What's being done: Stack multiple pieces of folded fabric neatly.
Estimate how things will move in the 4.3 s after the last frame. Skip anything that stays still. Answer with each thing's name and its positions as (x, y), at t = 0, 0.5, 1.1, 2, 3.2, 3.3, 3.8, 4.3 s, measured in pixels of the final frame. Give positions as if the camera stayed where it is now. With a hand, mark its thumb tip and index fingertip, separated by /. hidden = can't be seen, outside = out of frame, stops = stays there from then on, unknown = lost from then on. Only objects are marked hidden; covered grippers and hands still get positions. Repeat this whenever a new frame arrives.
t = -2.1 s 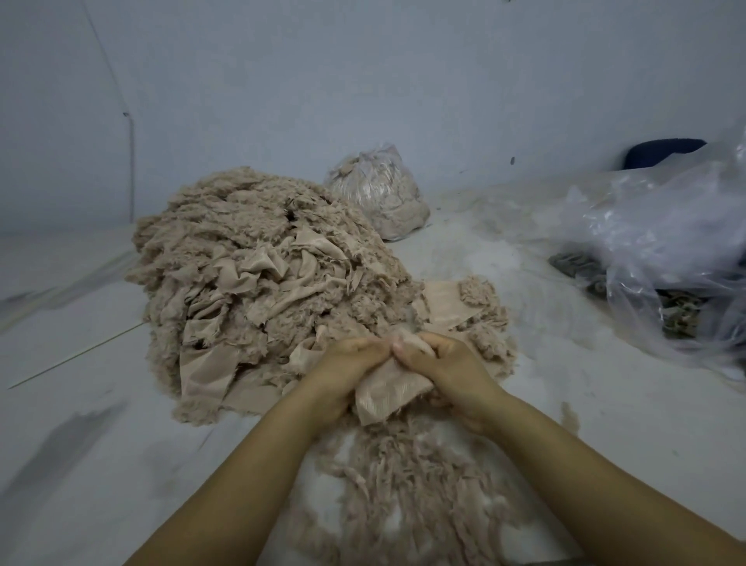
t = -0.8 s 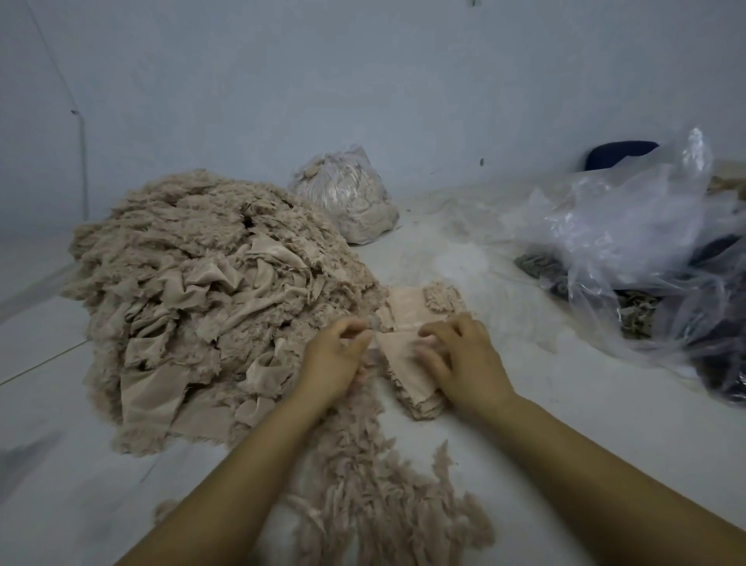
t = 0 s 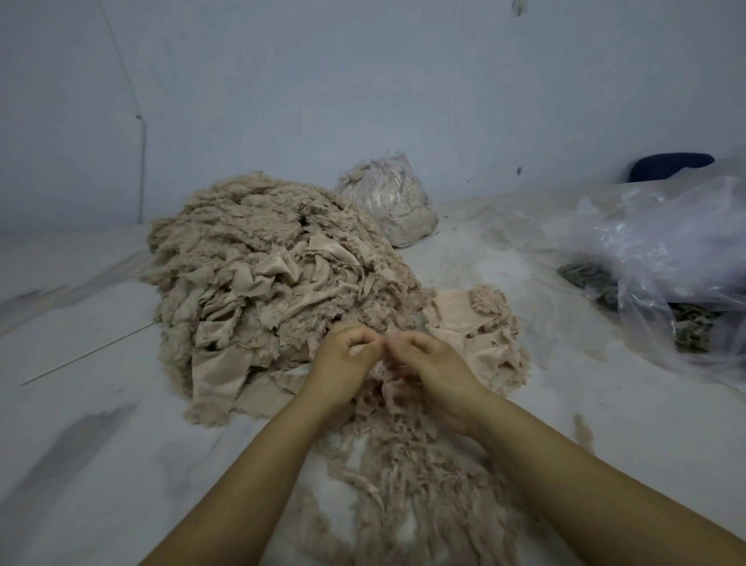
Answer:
beige fabric piece: (387, 371) (410, 365) (408, 378) (350, 370) (406, 372) (425, 368) (467, 331) (475, 344)
left hand: (384, 336)/(388, 351) (407, 365)/(417, 340) (392, 333)/(398, 348) (340, 324)/(340, 352) (352, 322)/(356, 348) (334, 322)/(344, 346) (396, 324)/(397, 342) (510, 397)/(494, 372)
right hand: (383, 332)/(378, 348) (418, 337)/(418, 348) (418, 345)/(427, 359) (429, 358)/(424, 373) (430, 338)/(423, 349) (443, 332)/(435, 350) (481, 296)/(486, 314) (488, 323)/(476, 329)

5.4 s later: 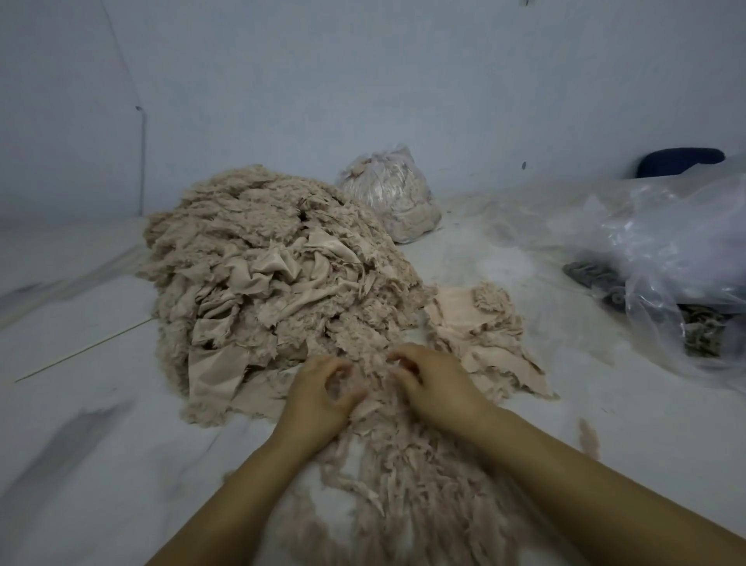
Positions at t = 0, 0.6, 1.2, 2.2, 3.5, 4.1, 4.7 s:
beige fabric piece: hidden (304, 460) (361, 385) (463, 326) (468, 290) stops
beige fabric piece: hidden hidden hidden hidden (373, 399) (375, 389) (399, 366)
left hand: (364, 383)/(357, 367) (335, 422)/(331, 426) (343, 375)/(342, 389) (363, 342)/(357, 349) (369, 345)/(379, 360) (354, 334)/(363, 340) (373, 346)/(380, 353)
right hand: (388, 362)/(385, 352) (417, 435)/(410, 444) (387, 366)/(381, 367) (469, 304)/(473, 319) (365, 373)/(372, 386) (360, 362)/(375, 386) (385, 372)/(386, 364)

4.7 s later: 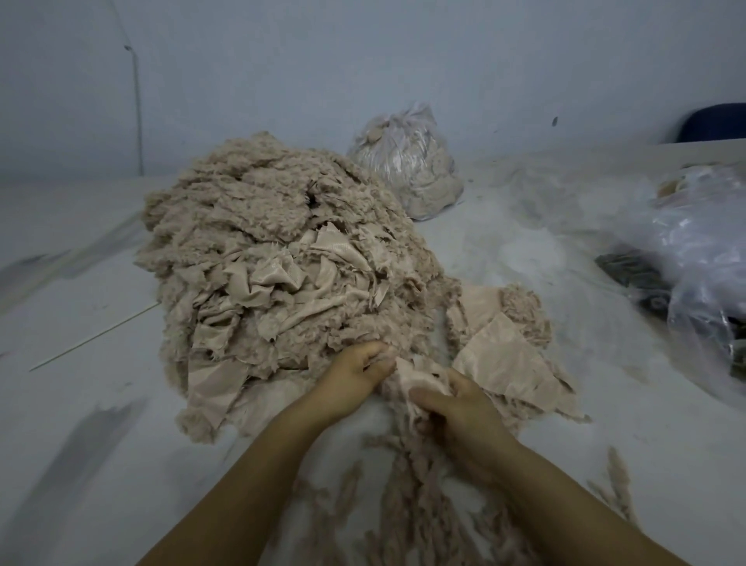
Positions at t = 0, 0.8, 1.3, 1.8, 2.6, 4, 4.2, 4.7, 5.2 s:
beige fabric piece: (420, 383) (422, 372) (456, 372) (433, 374) (387, 399) (396, 374) (384, 359) (433, 385) (444, 382)
left hand: (392, 358)/(399, 368) (410, 343)/(414, 347) (400, 310)/(375, 318) (413, 318)/(428, 341) (405, 380)/(407, 388) (386, 309)/(386, 322) (377, 307)/(386, 316) (408, 326)/(415, 352) (415, 330)/(424, 355)
right hand: (405, 391)/(406, 381) (440, 350)/(436, 359) (456, 338)/(446, 342) (468, 348)/(469, 372) (478, 350)/(480, 362) (410, 395)/(419, 407) (423, 374)/(438, 402) (445, 343)/(437, 355) (469, 339)/(457, 342)

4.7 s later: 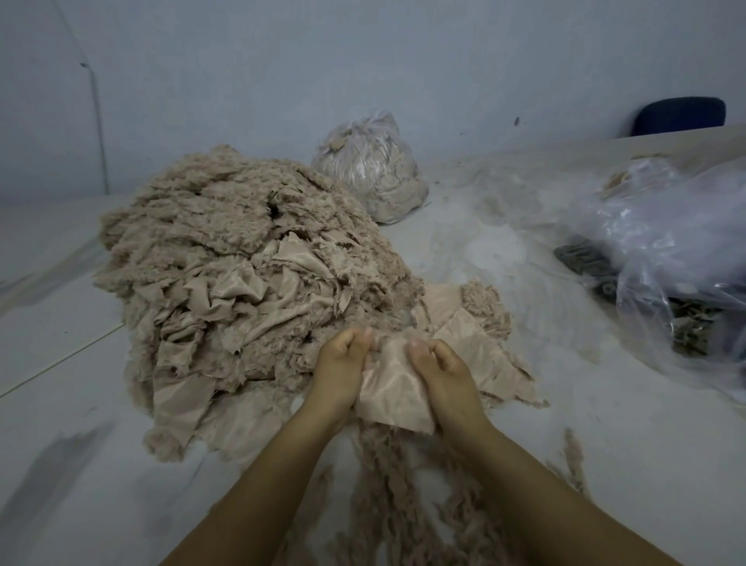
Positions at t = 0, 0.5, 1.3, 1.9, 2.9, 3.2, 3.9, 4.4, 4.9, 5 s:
beige fabric piece: (394, 383) (405, 379) (459, 331) (464, 333) (493, 320) stops
beige fabric piece: hidden hidden hidden hidden (355, 347) (376, 339) (434, 433) (434, 433) (434, 433) (438, 445)
beige fabric piece: hidden hidden hidden hidden hidden hidden (372, 362) (386, 363) (413, 379) (424, 383)
left hand: (370, 328)/(377, 352) (376, 332)/(385, 355) (423, 332)/(417, 353) (460, 348)/(458, 313) (359, 375)/(350, 369) (363, 321)/(333, 289) (365, 301)/(385, 304) (327, 307)/(287, 271) (363, 344)/(372, 329) (402, 354)/(416, 335)
right hand: (405, 342)/(399, 354) (428, 336)/(416, 340) (472, 290)/(478, 316) (456, 345)/(456, 313) (356, 306)/(361, 316) (400, 311)/(402, 344) (397, 331)/(402, 308) (409, 362)/(427, 368) (432, 389)/(455, 396) (434, 401)/(466, 401)

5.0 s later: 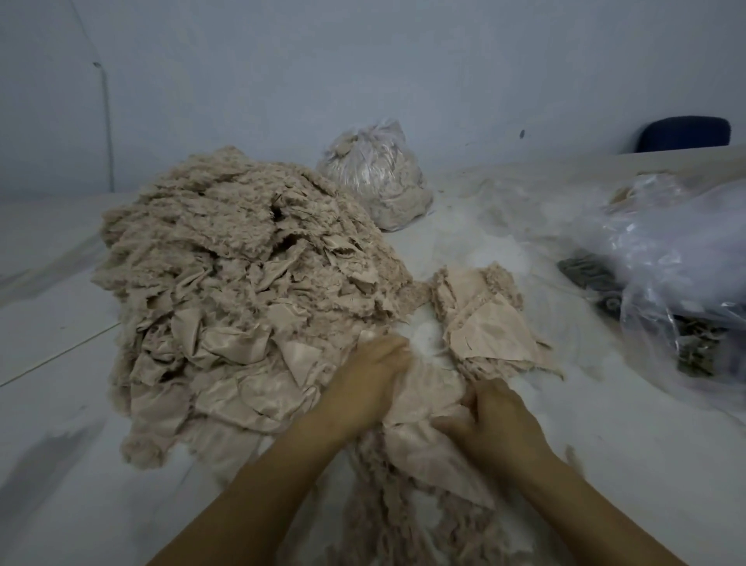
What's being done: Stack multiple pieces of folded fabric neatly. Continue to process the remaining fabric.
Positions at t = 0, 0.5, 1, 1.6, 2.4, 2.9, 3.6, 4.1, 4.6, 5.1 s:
beige fabric piece: (435, 459) (463, 417) (435, 379) (457, 373) (510, 327) (510, 327) (510, 327) (510, 327) hidden hidden
beige fabric piece: (422, 393) hidden hidden hidden (421, 373) (425, 395) (436, 382) (407, 359) (476, 329) (491, 310)
left hand: (401, 363)/(416, 344) (412, 377)/(405, 346) (428, 338)/(430, 346) (446, 333)/(448, 357) (418, 362)/(421, 343) (417, 351)/(419, 359) (446, 355)/(436, 337) (399, 326)/(408, 333) (393, 332)/(399, 332) (392, 355)/(394, 357)
right hand: (432, 412)/(464, 413) (479, 371)/(494, 386) (433, 343)/(427, 368) (449, 351)/(462, 340) (448, 338)/(445, 332) (435, 351)/(447, 360) (442, 343)/(439, 363) (447, 338)/(425, 358) (498, 298)/(522, 312) (498, 263)/(496, 259)

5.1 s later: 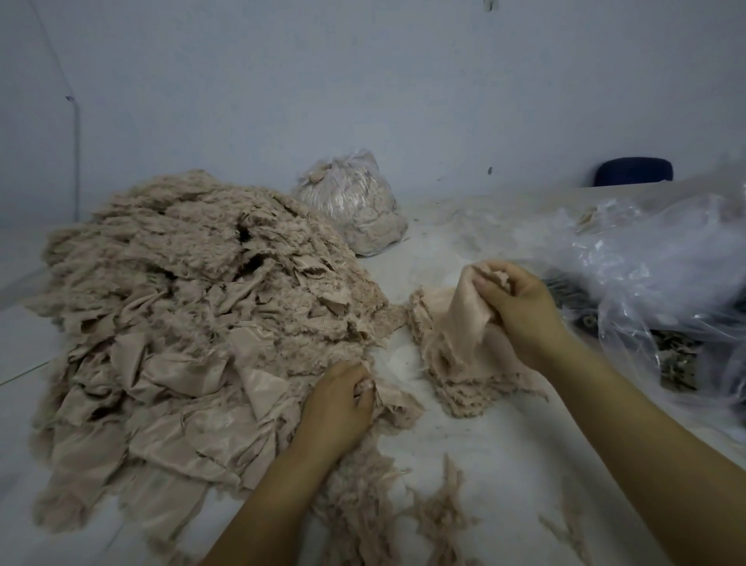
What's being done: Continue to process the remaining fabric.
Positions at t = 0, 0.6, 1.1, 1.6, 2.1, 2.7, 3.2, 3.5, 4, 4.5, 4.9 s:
beige fabric piece: (469, 324) (484, 345) (484, 345) (484, 345) (484, 345) hidden hidden hidden hidden hidden hidden
beige fabric piece: (394, 405) (392, 376) (392, 437) (398, 439) (430, 414) (436, 386) (477, 375) (472, 329) (487, 334) stops
beige fabric piece: hidden hidden hidden hidden hidden (346, 443) (335, 419) (348, 422) (369, 400) (373, 395) (368, 402)
left hand: (366, 379)/(368, 382) (370, 366)/(361, 386) (389, 371)/(380, 385) (390, 388)/(377, 413) (430, 413)/(428, 380) (408, 391)/(405, 394) (352, 360)/(358, 384) (367, 361)/(370, 386) (381, 379)/(375, 394) (352, 347)/(353, 376) (374, 383)/(378, 385)
right hand: (474, 277)/(471, 272) (418, 350)/(415, 366) (407, 374)/(406, 386) (399, 386)/(415, 395) (416, 355)/(418, 376) (438, 323)/(438, 350) (454, 314)/(469, 343) (470, 286)/(482, 288) (392, 381)/(409, 396) (393, 383)/(396, 378) (381, 402)/(389, 416)

